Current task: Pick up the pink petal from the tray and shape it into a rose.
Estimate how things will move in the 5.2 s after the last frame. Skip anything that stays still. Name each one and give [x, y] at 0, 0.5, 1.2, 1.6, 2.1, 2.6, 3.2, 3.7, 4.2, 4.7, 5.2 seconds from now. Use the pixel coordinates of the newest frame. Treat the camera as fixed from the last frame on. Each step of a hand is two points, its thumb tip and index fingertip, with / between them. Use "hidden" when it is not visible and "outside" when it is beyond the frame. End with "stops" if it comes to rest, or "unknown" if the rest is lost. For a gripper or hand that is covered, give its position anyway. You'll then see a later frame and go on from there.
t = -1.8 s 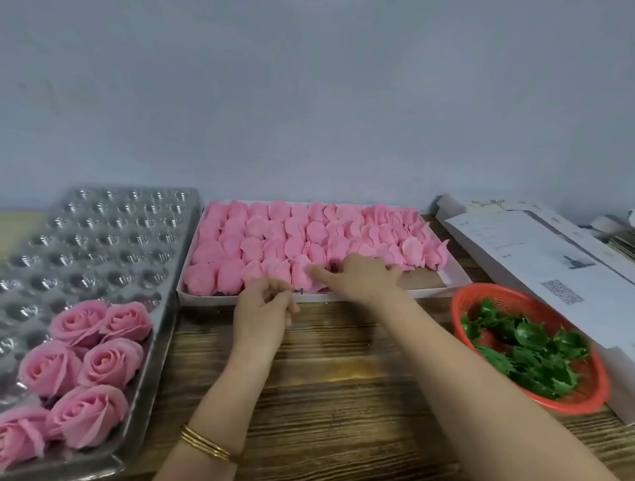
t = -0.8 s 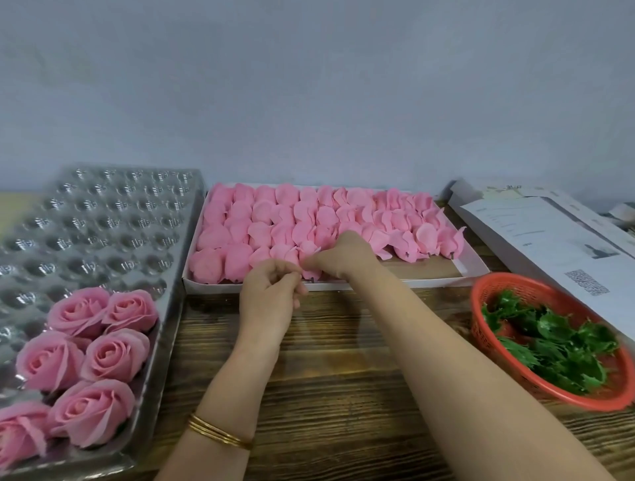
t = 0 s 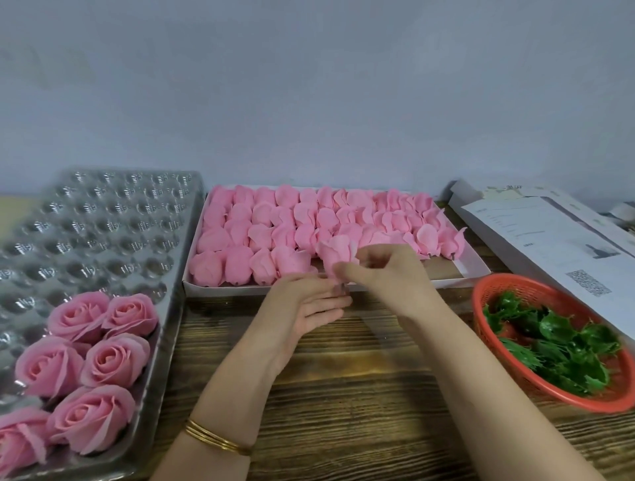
pink rose bud: [336, 255] [331, 283] [335, 288] [329, 285] [324, 288] [326, 287] [338, 300] [332, 295] [316, 281] stops
left hand: [336, 280]/[339, 276] [362, 296]/[364, 280] [372, 291]/[375, 291] [362, 285]/[368, 285] [366, 284]/[368, 286] [361, 286]/[365, 287] [366, 303]/[371, 305] [358, 290]/[360, 301] [355, 275]/[349, 286] [354, 279]/[353, 283] [359, 278]/[350, 289]
right hand: [335, 271]/[348, 277] [331, 313]/[354, 262] [340, 321]/[348, 266] [325, 323]/[351, 269] [324, 325]/[342, 273] [325, 326]/[343, 270] [344, 293]/[341, 284] [344, 286]/[343, 286] [312, 319]/[330, 301] [310, 323]/[314, 308] [314, 324]/[315, 312]

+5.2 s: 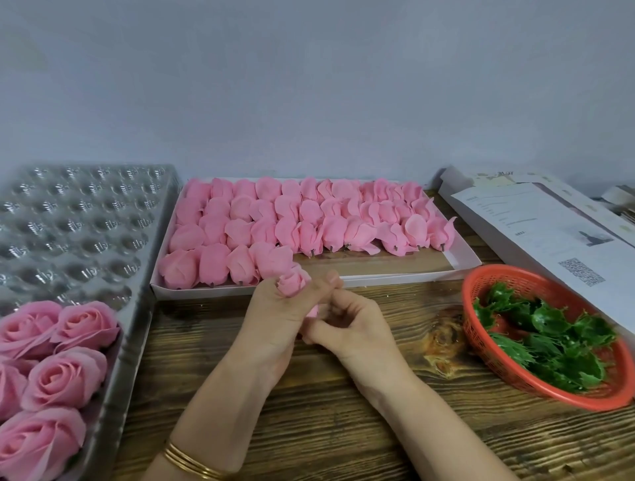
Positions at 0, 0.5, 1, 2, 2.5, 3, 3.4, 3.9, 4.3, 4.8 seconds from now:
pink rose bud: [294, 284] [295, 280] [292, 280] [310, 292] [320, 302] [305, 288] [293, 279] stops
left hand: [339, 276]/[332, 287] [338, 277]/[338, 289] [336, 274]/[343, 286] [354, 304]/[346, 286] [354, 307]/[348, 306] [342, 289]/[342, 289] [325, 274]/[326, 284] [337, 278]/[331, 287] [335, 277]/[336, 282] [335, 277]/[337, 287]
right hand: [293, 327]/[292, 315] [291, 323]/[293, 313] [295, 320]/[291, 316] [325, 284]/[320, 277] [318, 293]/[314, 287] [341, 282]/[319, 278] [306, 325]/[310, 291] [294, 318]/[310, 309] [288, 323]/[299, 307] [292, 318]/[302, 311]

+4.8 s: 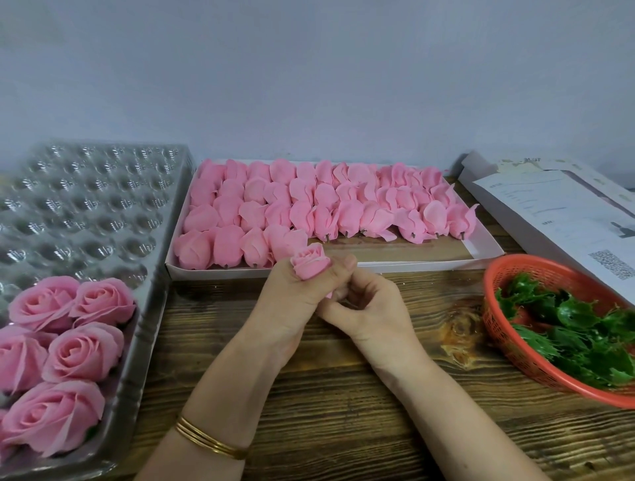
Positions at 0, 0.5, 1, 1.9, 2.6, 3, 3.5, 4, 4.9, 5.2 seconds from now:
pink rose bud: [310, 263] [317, 266] [330, 282] [315, 267] [312, 261] [310, 260] [315, 259] [316, 259] [314, 260] [321, 259]
left hand: [353, 261]/[354, 271] [351, 263]/[348, 273] [358, 280]/[360, 274] [349, 261]/[339, 266] [358, 268]/[361, 274] [367, 263]/[355, 266] [365, 261]/[355, 273] [363, 262]/[369, 271] [365, 267]/[368, 272] [363, 282]/[366, 282]
right hand: [307, 302]/[318, 295] [346, 266]/[341, 265] [332, 273]/[328, 271] [342, 275]/[329, 268] [315, 299]/[316, 256] [307, 299]/[303, 282] [317, 296]/[312, 299] [316, 298]/[311, 298] [315, 296]/[314, 300] [316, 291]/[313, 297]

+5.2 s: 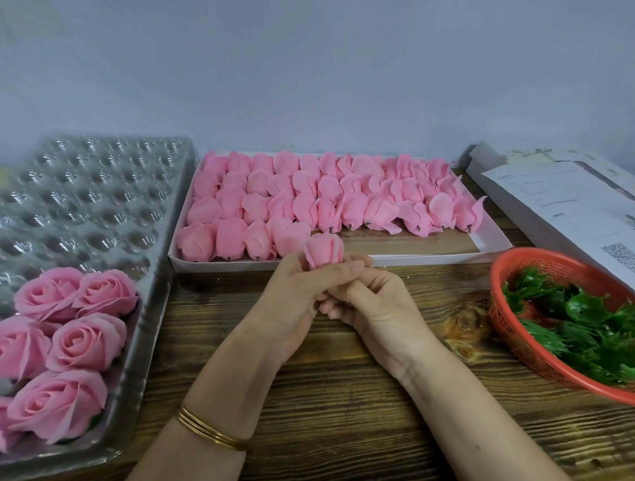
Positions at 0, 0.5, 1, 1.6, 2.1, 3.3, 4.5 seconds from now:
pink rose bud: [323, 252] [325, 256] [320, 252] [313, 257] [332, 277] [317, 261] [317, 258]
left hand: [365, 274]/[369, 275] [363, 266]/[376, 271] [364, 250]/[373, 263] [353, 254]/[361, 266] [363, 276]/[368, 275] [359, 251]/[352, 271] [363, 260]/[364, 261]
right hand: [318, 284]/[315, 290] [324, 283]/[310, 287] [314, 298]/[312, 288] [351, 275]/[322, 260] [336, 262]/[326, 255] [343, 293]/[325, 264] [321, 306]/[307, 268]

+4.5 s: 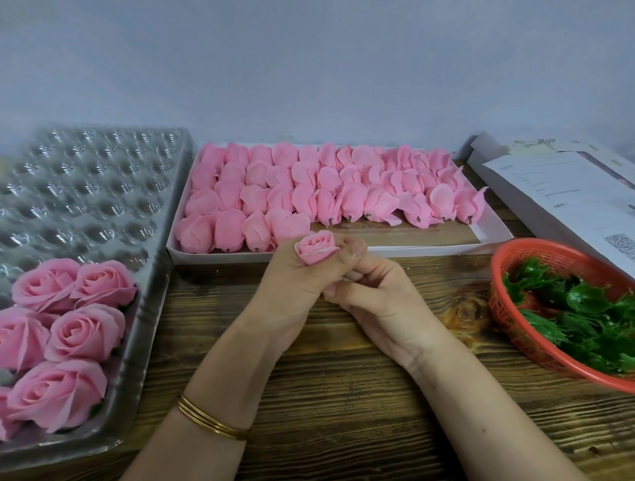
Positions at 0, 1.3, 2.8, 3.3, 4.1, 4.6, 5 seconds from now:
pink rose bud: [316, 248] [316, 248] [321, 250] [317, 249] [334, 270] [333, 271] [336, 267]
left hand: [362, 249]/[364, 251] [366, 256]/[356, 266] [359, 259]/[361, 263] [357, 250]/[358, 263] [362, 271]/[353, 283] [366, 269]/[350, 286] [369, 264]/[368, 274]
right hand: [320, 296]/[306, 259] [314, 292]/[320, 249] [321, 291]/[312, 278] [320, 286]/[308, 268] [334, 258]/[313, 267] [329, 260]/[315, 274] [349, 236]/[320, 259]

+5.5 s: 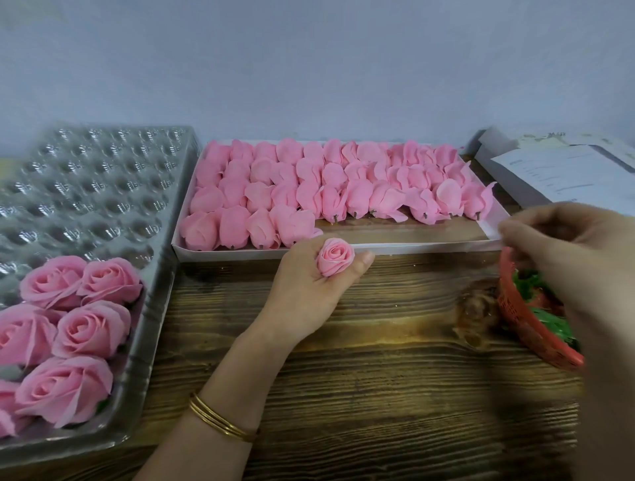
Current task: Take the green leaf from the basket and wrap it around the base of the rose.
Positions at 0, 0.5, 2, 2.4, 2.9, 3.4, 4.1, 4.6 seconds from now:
pink rose bud: [335, 257] [332, 256] [328, 252] [327, 252] [326, 251] [319, 246] [304, 239] [311, 243]
green leaf calyx: hidden hidden [566, 268] [570, 258] [575, 262] [447, 245] [336, 282] [330, 283]
left hand: [369, 252]/[355, 277] [371, 249]/[358, 264] [362, 243]/[353, 262] [362, 244]/[349, 264] [360, 241]/[349, 263] [356, 235]/[351, 253] [330, 217]/[339, 248] [336, 216]/[343, 254]
right hand: [494, 229]/[498, 225] [523, 280]/[544, 291] [569, 274]/[562, 255] [580, 273]/[580, 250] [586, 282]/[578, 251] [436, 250]/[413, 229] [337, 293]/[318, 275] [327, 280]/[320, 266]

